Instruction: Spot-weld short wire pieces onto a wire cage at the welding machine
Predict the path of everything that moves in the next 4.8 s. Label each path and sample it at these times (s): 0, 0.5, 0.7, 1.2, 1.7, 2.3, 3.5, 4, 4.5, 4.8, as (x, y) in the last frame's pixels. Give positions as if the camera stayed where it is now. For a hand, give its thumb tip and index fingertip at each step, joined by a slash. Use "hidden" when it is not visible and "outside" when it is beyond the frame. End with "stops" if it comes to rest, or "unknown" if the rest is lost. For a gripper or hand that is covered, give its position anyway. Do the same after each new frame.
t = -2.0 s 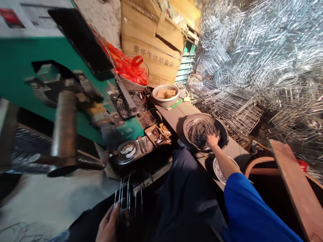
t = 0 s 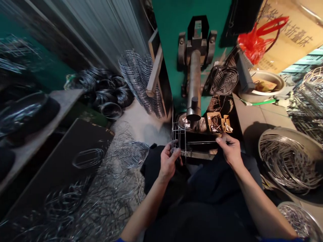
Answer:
small wire cage: (180, 141) (182, 135) (181, 133) (183, 130) (183, 128) (189, 129) hidden (182, 136) (181, 137) (181, 133)
thin bent wire piece: (199, 143) (197, 138) (197, 135) (199, 132) (199, 131) (207, 133) hidden (204, 141) (198, 142) (198, 139)
thin bent wire piece: hidden hidden hidden hidden hidden hidden hidden (250, 135) (197, 133) (198, 131)
left hand: (180, 148)/(177, 141) (182, 142)/(178, 136) (182, 138)/(178, 133) (184, 134)/(181, 129) (185, 131)/(182, 127) (188, 131)/(183, 129) unknown
right hand: (216, 139)/(226, 148) (212, 133)/(222, 141) (213, 131)/(222, 139) (215, 127)/(224, 134) (216, 125)/(225, 133) (250, 131)/(252, 131) (282, 175)/(281, 173) (276, 140)/(274, 142) (211, 132)/(223, 139) (213, 129)/(225, 136)

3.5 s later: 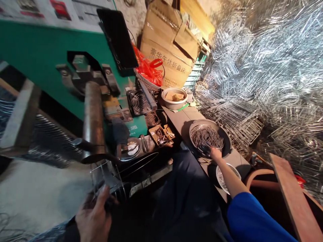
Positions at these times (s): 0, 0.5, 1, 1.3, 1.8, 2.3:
thin bent wire piece: hidden (136, 169) (129, 175) (128, 171) stops
thin bent wire piece: hidden (173, 139) (127, 165) (126, 162) (128, 161) (129, 160)
right hand: (208, 151)/(208, 150) (185, 136)/(187, 136) (139, 156)/(155, 154) (140, 152)/(156, 150) (142, 151)/(158, 151) (143, 149)/(157, 149)

